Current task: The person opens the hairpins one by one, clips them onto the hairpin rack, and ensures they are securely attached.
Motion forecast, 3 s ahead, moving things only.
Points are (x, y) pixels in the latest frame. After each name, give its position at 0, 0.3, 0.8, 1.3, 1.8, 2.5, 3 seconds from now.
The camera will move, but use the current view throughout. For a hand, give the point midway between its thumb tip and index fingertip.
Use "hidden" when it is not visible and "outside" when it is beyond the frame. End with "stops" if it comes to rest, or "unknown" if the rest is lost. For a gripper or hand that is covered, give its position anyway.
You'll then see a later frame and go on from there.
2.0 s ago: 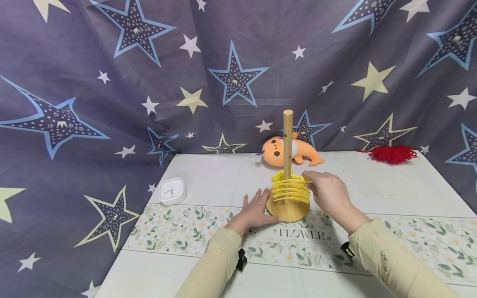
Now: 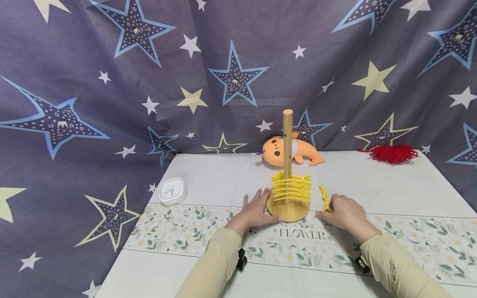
yellow banana hair clip: (326, 198) (326, 198) (327, 193) (333, 173) (325, 168) (296, 169) hidden
right hand: (319, 211) (321, 213) (326, 200) (338, 179) (335, 171) (307, 171) unknown

